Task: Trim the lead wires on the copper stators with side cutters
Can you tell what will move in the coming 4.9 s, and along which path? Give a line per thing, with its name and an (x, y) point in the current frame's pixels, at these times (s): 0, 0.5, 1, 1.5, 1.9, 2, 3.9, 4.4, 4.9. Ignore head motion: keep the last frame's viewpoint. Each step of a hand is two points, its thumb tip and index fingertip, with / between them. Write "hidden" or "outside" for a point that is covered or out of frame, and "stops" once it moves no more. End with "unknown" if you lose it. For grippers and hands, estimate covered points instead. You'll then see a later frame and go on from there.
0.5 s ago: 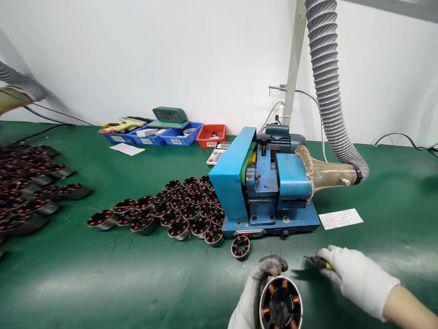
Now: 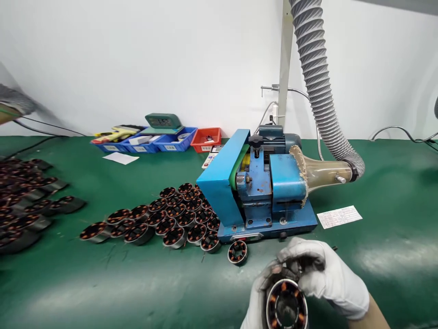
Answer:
copper-wound ring stator: (286, 306) (293, 268) (287, 215) (291, 232) (291, 258) (291, 263) (233, 305) outside hidden
copper-wound ring stator: (174, 238) (174, 238) (174, 238) (174, 238) (174, 238) (174, 238) (174, 238) (174, 238) (193, 311)
left hand: (274, 263)/(285, 271) (298, 269)/(276, 243) (290, 219)/(279, 212) (297, 238)/(279, 225) unknown
right hand: (293, 300)/(278, 269) (313, 261)/(302, 237) (280, 218)/(287, 209) (287, 235)/(290, 222) (317, 218)/(315, 218) (323, 217)/(320, 216) (229, 328)/(240, 319) unknown

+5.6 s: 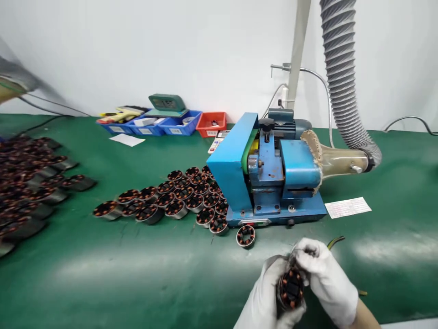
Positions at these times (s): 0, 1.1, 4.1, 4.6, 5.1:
yellow-handled side cutters: (334, 243) (334, 243) (323, 249) (342, 250) (349, 281)
copper-wound ring stator: (291, 289) (303, 205) (305, 268) (301, 296) (299, 315)
left hand: (289, 303)/(289, 263) (306, 207)/(298, 195) (323, 279)/(299, 238) (315, 266)/(318, 266) (306, 321)/(306, 303)
right hand: (298, 245)/(302, 256) (295, 201)/(297, 195) (313, 265)/(314, 233) (335, 258)/(325, 252) (365, 316)/(372, 321)

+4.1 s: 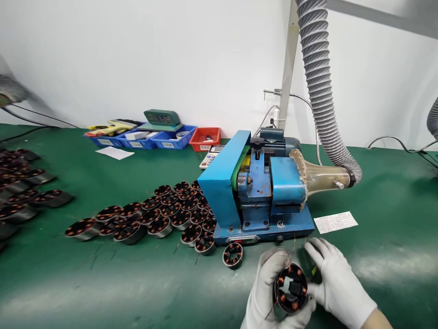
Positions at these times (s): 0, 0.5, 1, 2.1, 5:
yellow-handled side cutters: (313, 269) (332, 269) (339, 302) (334, 275) (315, 298)
copper-wound ring stator: (290, 288) (287, 320) outside outside hidden
left hand: (305, 297)/(284, 256) (300, 285)/(303, 286) outside/(291, 327) outside/(286, 298) unknown
right hand: (302, 286)/(303, 251) (322, 277)/(313, 270) outside (321, 297)/(314, 299) (299, 313)/(312, 323)

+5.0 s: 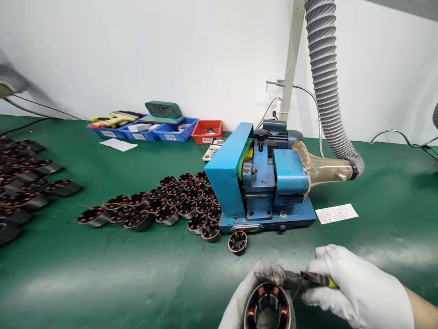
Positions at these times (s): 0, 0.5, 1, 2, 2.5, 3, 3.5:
yellow-handled side cutters: (316, 279) (307, 249) (328, 239) stops
copper-wound ring stator: hidden (279, 303) (297, 291) (289, 206) (289, 225) (289, 228) (289, 246)
right hand: (302, 291)/(313, 301) (308, 256)/(306, 248) (310, 258)/(303, 260) (283, 207)/(288, 200) (284, 231)/(292, 218) (292, 225)/(289, 215) (323, 219)/(316, 214)

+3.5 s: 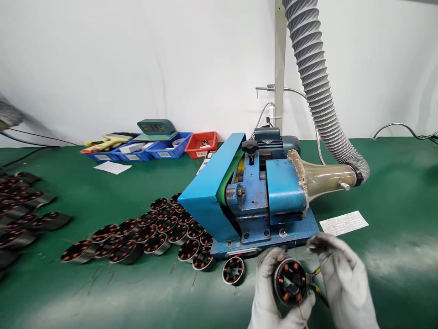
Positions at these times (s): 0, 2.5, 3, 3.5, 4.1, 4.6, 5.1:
yellow-handled side cutters: (314, 281) (314, 281) (314, 281) (314, 281) (314, 281) (316, 283) (379, 270)
left hand: (304, 287)/(276, 256) (96, 292)/(86, 278) (185, 328)/(178, 286) (206, 303)/(189, 272) outside/(251, 294) (279, 286)/(261, 258) (307, 273)/(275, 253)

